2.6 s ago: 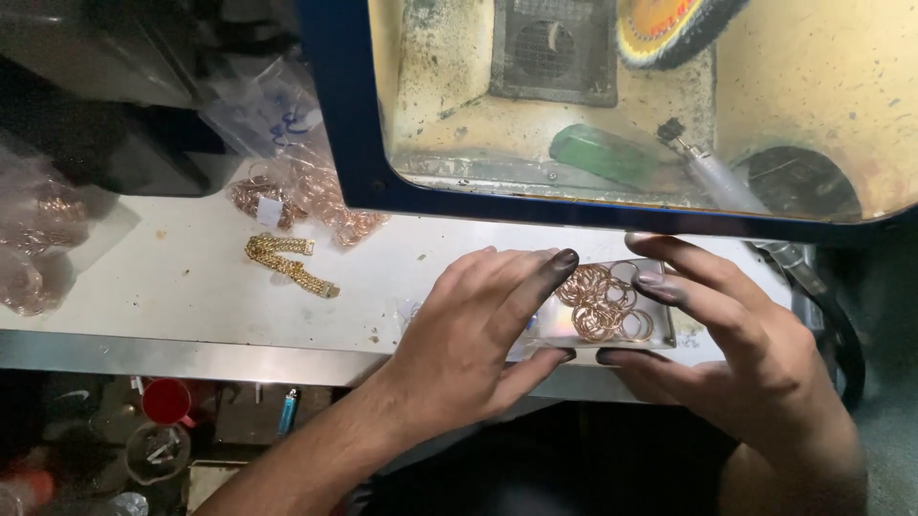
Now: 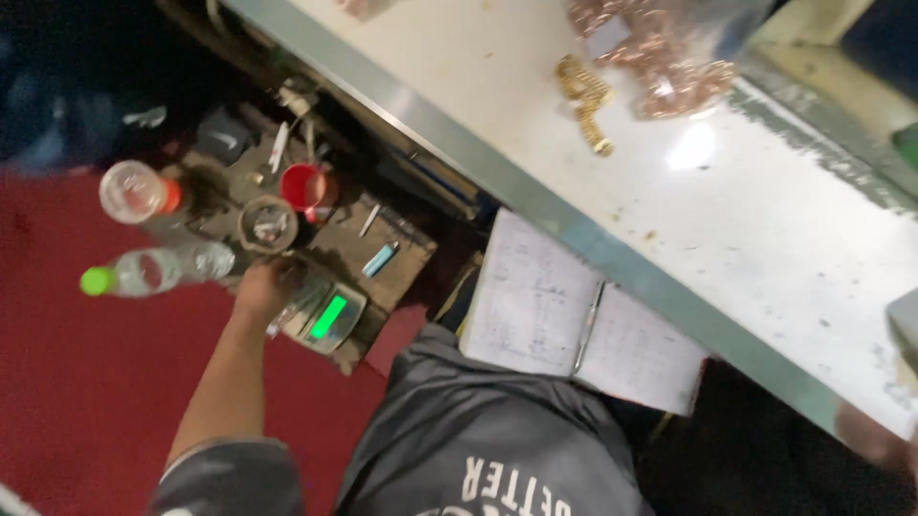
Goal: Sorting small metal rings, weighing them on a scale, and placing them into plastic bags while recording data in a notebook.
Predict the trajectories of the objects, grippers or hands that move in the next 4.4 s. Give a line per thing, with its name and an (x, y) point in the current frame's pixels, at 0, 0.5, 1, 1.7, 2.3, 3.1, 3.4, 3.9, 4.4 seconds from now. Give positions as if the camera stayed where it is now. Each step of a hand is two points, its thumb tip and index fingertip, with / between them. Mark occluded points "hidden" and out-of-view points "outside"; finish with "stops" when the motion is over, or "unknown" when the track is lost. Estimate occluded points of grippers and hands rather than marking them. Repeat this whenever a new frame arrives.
clear plastic bag of copper rings: (291, 294) (288, 289) (277, 287) (272, 298) stops
ballpoint pen: (588, 327) (588, 327) (588, 327) (582, 329) (719, 381) (704, 391) (703, 390) (711, 396) (650, 443)
left hand: (298, 269)/(298, 262) (309, 292)/(285, 258) (297, 279)/(282, 267) (572, 313)/(563, 302) (600, 431)/(600, 413) (573, 404)/(572, 391) (312, 317)/(322, 323) (262, 299)/(225, 291) (236, 305)/(232, 295)

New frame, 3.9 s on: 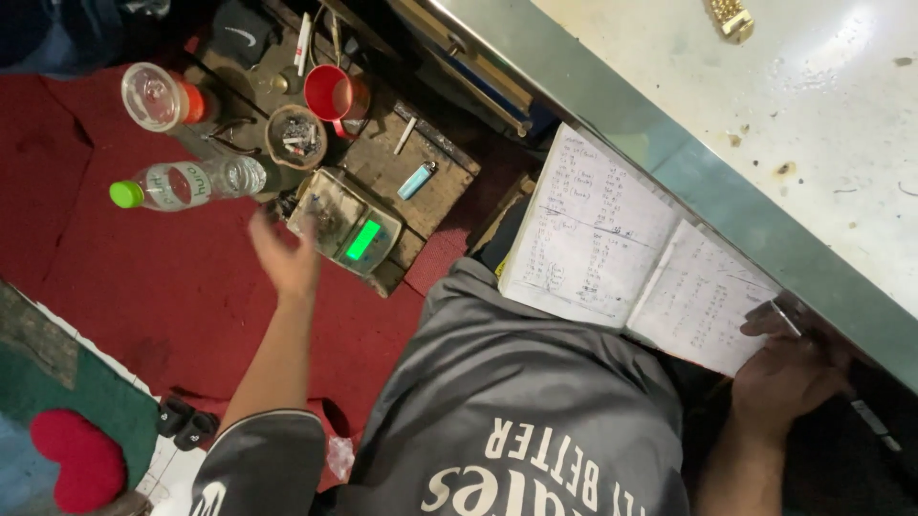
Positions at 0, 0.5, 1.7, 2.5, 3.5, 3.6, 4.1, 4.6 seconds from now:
clear plastic bag of copper rings: (316, 215) (310, 215) outside outside (905, 319) (897, 311) (897, 342) (871, 344)
ballpoint pen: (835, 373) (766, 437) outside outside outside outside outside outside
left hand: (305, 219)/(268, 209) (276, 227)/(271, 216) outside outside outside outside outside outside
right hand: (805, 339)/(765, 332) (722, 388)/(718, 382) (910, 394)/outside outside outside outside (914, 401)/outside (874, 397)/outside

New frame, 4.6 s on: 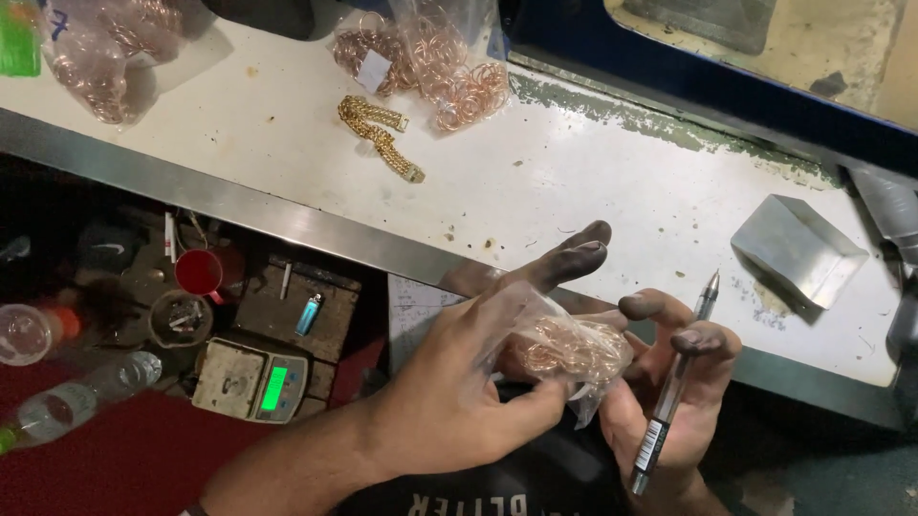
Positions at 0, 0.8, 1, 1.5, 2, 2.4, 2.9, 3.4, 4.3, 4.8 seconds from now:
clear plastic bag of copper rings: (562, 347) (456, 375) (460, 352) (471, 350) stops
ballpoint pen: (676, 383) (681, 440) (664, 402) (625, 403) hidden hidden hidden hidden hidden hidden
left hand: (565, 380)/(600, 275) (445, 366)/(455, 375) (435, 347)/(433, 361) (460, 346)/(452, 349) (453, 339)/(446, 347) (448, 352)/(444, 344) (447, 340)/(447, 344) stops
right hand: (595, 380)/(679, 348) (644, 419)/(638, 403) (612, 369)/(617, 363) (607, 360)/(612, 354) (605, 372)/(609, 366) (614, 370)/(619, 364) (618, 374)/(623, 367) stops

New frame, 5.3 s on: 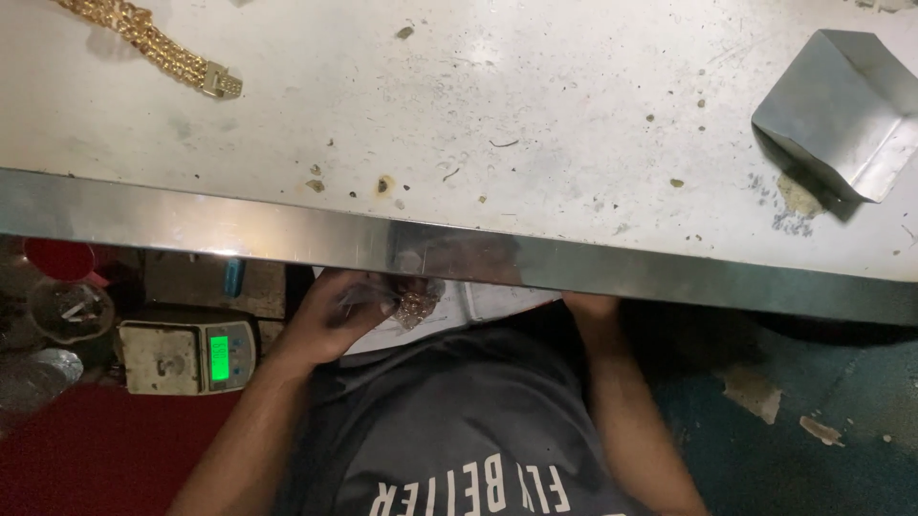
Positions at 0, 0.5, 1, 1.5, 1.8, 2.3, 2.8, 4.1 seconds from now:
clear plastic bag of copper rings: (412, 304) (408, 318) (266, 481) (498, 375) (479, 371) outside outside outside
ballpoint pen: hidden hidden (455, 289) (450, 304) (446, 317) (436, 348) stops
left hand: (386, 298)/(388, 304) (390, 325)/(386, 315) outside/(226, 499) unknown
right hand: (592, 279)/(601, 268) (554, 275)/(567, 259) (461, 316)/(470, 252) (493, 372)/(506, 319) (474, 391)/(488, 306) (493, 364)/(514, 286) (491, 377)/(502, 323) (674, 288)/(691, 230)

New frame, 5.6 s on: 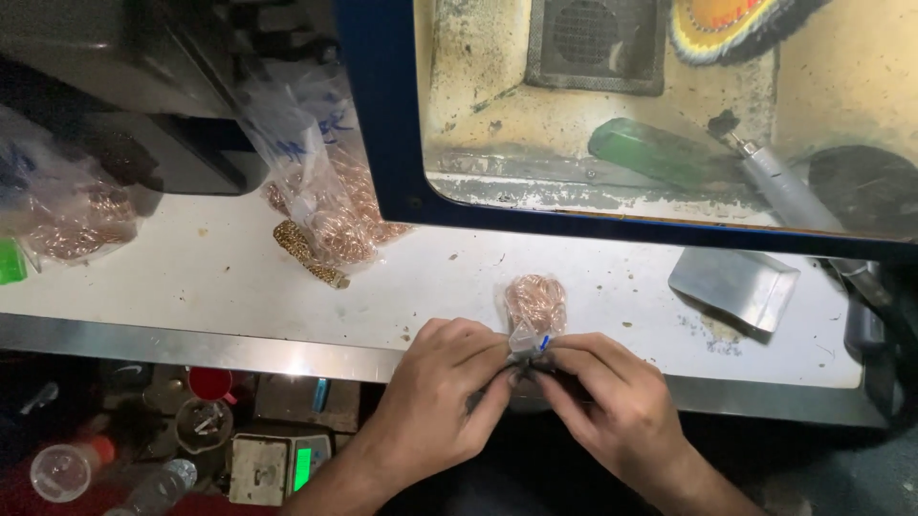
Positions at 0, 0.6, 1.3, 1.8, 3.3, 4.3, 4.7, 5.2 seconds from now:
metal scoop tray: (733, 287) (733, 287) (733, 287) (733, 287) (733, 287) (733, 287) (761, 285) (798, 284)
clear plastic bag marked 17: (532, 318) (535, 325) (551, 369) (579, 344) (605, 303) (531, 337) (450, 317) (447, 314)
left hand: (513, 374)/(517, 360) (525, 370)/(521, 358) (549, 387)/(544, 385) (539, 336)/(549, 342) (552, 338)/(550, 257) (487, 352)/(501, 309) (428, 328)/(433, 252) (435, 325)/(436, 244)
right hand: (534, 376)/(545, 356) (532, 380)/(553, 382) (572, 384)/(553, 379) (618, 359)/(619, 323) (661, 332)/(699, 277) (607, 386)/(655, 336) (726, 312)/(742, 291) (646, 286)/(654, 276)

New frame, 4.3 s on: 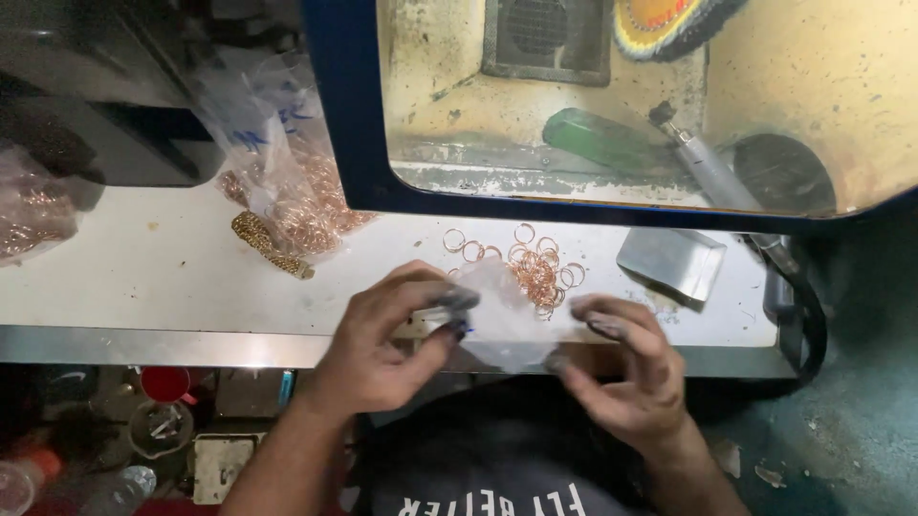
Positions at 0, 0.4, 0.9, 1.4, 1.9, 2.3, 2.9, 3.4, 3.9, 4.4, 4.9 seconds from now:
metal scoop tray: (670, 261) (693, 262) (723, 261) stops
clear plastic bag marked 17: (495, 318) (422, 306) (422, 303) (425, 307) stops
single copper ring: (572, 274) (572, 274) (584, 272) (604, 240) (611, 206) stops
left hand: (455, 335)/(467, 294) (397, 316)/(399, 243) (404, 313)/(402, 234) (402, 315)/(403, 244) stops
right hand: (565, 360)/(605, 312) (666, 288)/(679, 268) (598, 267)/(605, 258) (607, 253)/(614, 232) (569, 264)/(575, 246) (606, 273)/(617, 256) (647, 218)/(655, 223) (580, 271)/(578, 248) (636, 220)/(642, 209) (591, 279)/(593, 265) (587, 278)/(581, 252)

